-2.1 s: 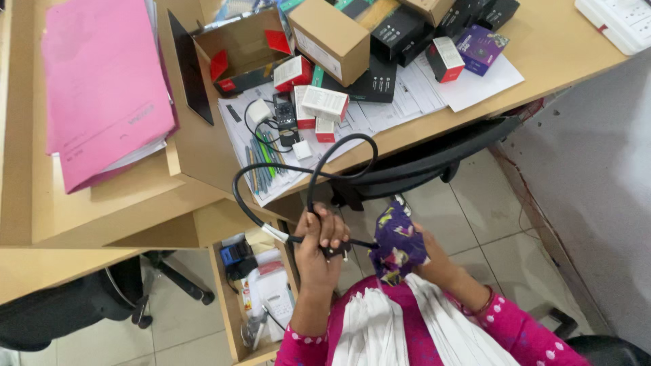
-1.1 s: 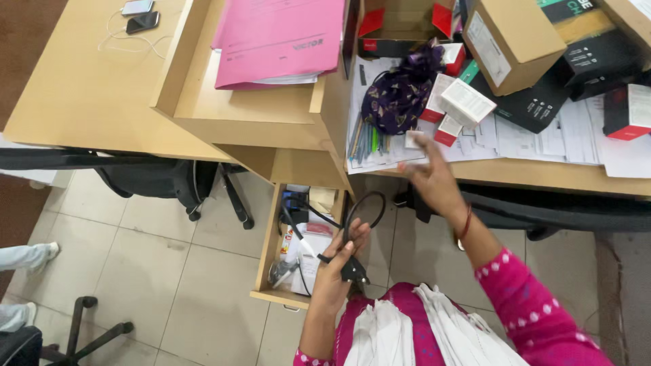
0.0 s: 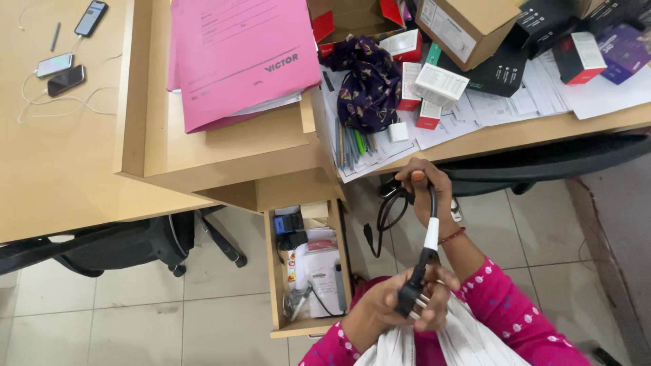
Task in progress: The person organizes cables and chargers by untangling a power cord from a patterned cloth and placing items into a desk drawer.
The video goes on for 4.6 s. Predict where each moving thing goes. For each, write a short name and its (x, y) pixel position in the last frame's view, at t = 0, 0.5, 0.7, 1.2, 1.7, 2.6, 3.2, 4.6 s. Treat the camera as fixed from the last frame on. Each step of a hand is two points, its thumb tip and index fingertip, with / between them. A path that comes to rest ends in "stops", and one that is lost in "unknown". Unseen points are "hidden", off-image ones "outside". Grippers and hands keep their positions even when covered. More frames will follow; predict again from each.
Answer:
black power cord: (417, 229) (365, 236) (358, 239) (454, 252) (465, 243) (412, 222) (339, 231) (451, 238)
left hand: (393, 292)/(450, 286) (398, 220)/(393, 194) (373, 222)/(361, 196) (443, 292)/(436, 274) (337, 214)/(339, 214) (456, 297)/(441, 291) (285, 193)/(279, 194) (440, 319)/(442, 315)
right hand: (415, 176)/(402, 178) (413, 259)/(408, 252) (456, 242)/(454, 234) (473, 217)/(461, 193) (532, 219)/(548, 201) (397, 150)/(399, 143) (475, 229)/(472, 227) (463, 115)/(469, 99)

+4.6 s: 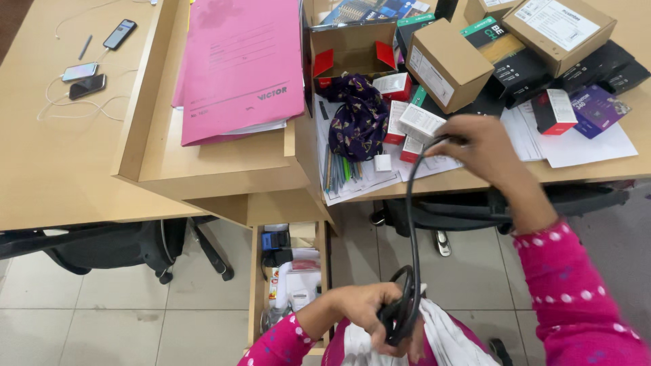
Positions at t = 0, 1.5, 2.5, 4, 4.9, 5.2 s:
black power cord: (410, 264) (351, 277) (294, 291) (265, 269) stops
left hand: (388, 339)/(394, 337) (360, 299)/(367, 300) (296, 292)/(302, 287) (268, 291)/(246, 278) (278, 289)/(262, 273) (289, 290)/(283, 276)
right hand: (433, 154)/(440, 140) (351, 250)/(343, 264) (312, 279)/(304, 269) (289, 264)/(292, 250) (306, 270)/(293, 253) (305, 271)/(288, 256)

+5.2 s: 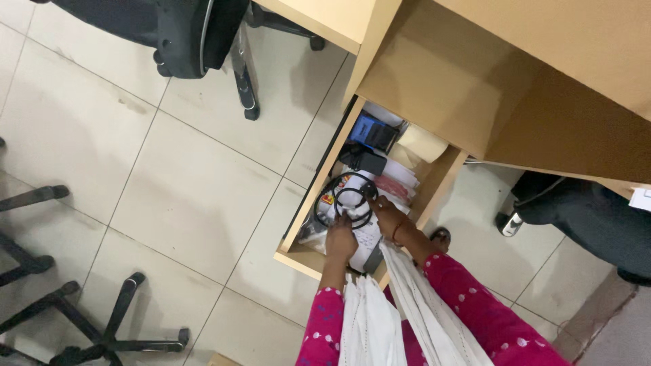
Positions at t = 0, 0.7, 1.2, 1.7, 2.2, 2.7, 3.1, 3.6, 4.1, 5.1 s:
black power cord: (348, 199) (369, 248) stops
left hand: (350, 233)/(347, 211) (412, 263)/(412, 247) (640, 240)/outside outside outside outside outside outside outside outside
right hand: (379, 223)/(367, 194) (457, 249)/(448, 231) outside outside outside outside outside outside outside outside

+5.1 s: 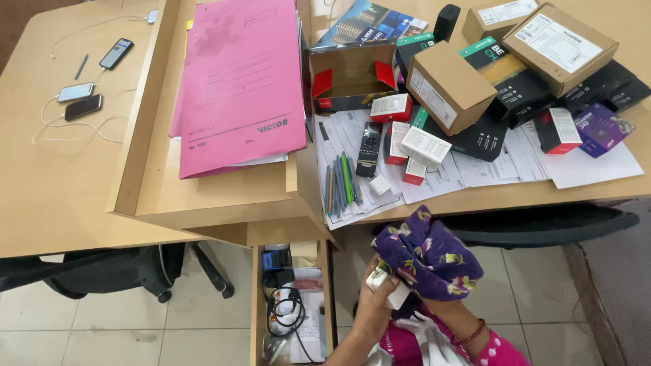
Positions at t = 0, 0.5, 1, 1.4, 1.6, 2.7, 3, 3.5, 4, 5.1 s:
purple floral cloth: (427, 256) (362, 269) (406, 234) (392, 265) (361, 286) (359, 302) (378, 291) (352, 302) (358, 305) (340, 293)
white charger with black cable: (388, 287) (387, 286) (386, 285) (358, 276) hidden hidden (351, 295) hidden hidden hidden
left hand: (397, 281)/(390, 251) (353, 260)/(369, 254) (400, 278)/(394, 257) (356, 261)/(356, 243) (350, 263)/(359, 240) (328, 261)/(356, 233) (337, 266)/(363, 242) (363, 287)/(365, 263) (347, 267)/(361, 243) (332, 247)/(371, 248)
right hand: (403, 272)/(402, 254) (368, 289)/(363, 272) (400, 245)/(393, 242) (414, 274)/(399, 238) (372, 284)/(356, 249) (363, 290)/(354, 263) (374, 273)/(374, 252) (370, 290)/(356, 260) (369, 293)/(362, 272) (357, 273)/(355, 254)

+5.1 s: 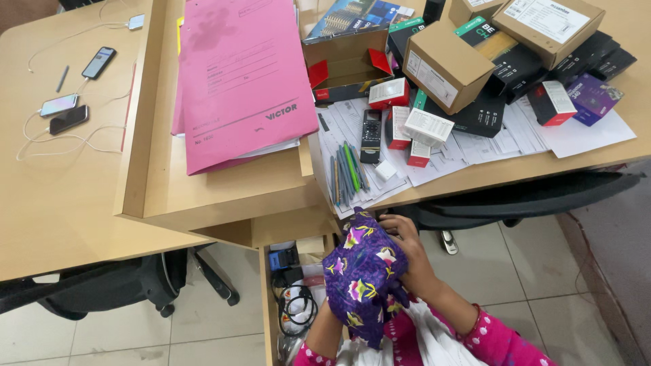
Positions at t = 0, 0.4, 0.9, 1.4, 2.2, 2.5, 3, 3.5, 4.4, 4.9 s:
purple floral cloth: (363, 277) (369, 278) (388, 233) (399, 216) (421, 211) (408, 221) (396, 271) (385, 253) (387, 226) (393, 249)
white charger with black cable: hidden hidden (369, 246) (387, 249) (405, 284) (365, 259) (357, 268) (362, 253) (371, 228) (397, 236)
left hand: (347, 235)/(384, 235) (355, 235)/(389, 236) (351, 231)/(362, 223) (383, 243)/(379, 230) (405, 255)/(413, 259) (356, 231)/(375, 236) (353, 238)/(373, 229) (347, 231)/(358, 226) (375, 224)/(373, 215) (392, 220)/(370, 206)
right hand: (378, 257)/(373, 238) (381, 254)/(379, 238) (384, 247)/(384, 233) (392, 229)/(395, 219) (422, 204)/(423, 198) (429, 209)/(448, 180) (412, 248)/(413, 245) (396, 251)/(399, 213) (391, 212)/(389, 204) (409, 215)/(389, 221)

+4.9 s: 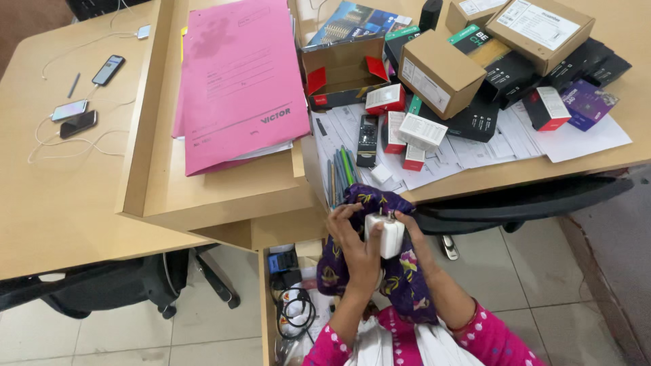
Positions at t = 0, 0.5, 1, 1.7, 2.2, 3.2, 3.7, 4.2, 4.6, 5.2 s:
purple floral cloth: (384, 249) (437, 210) (463, 201) (423, 202) (412, 196) (427, 230) (436, 228) (449, 235) (450, 260) (424, 233)
white charger with black cable: (384, 235) (462, 203) (477, 200) (415, 220) (389, 202) (384, 190) (400, 189) (406, 191) (326, 209) (397, 263)
left hand: (379, 219)/(358, 206) (477, 217)/(450, 186) (490, 207)/(465, 185) (416, 204)/(414, 199) (393, 201)/(387, 191) (382, 193)/(365, 183) (395, 189)/(386, 176) (407, 193)/(385, 179) (318, 215)/(316, 197) (389, 274)/(407, 248)
right hand: (400, 215)/(381, 222) (460, 192)/(442, 198) (483, 171)/(463, 180) (420, 193)/(414, 185) (414, 213)/(418, 193) (415, 225)/(408, 212) (433, 212)/(419, 195) (448, 228)/(442, 208) (456, 240)/(438, 223) (433, 225)/(415, 203)

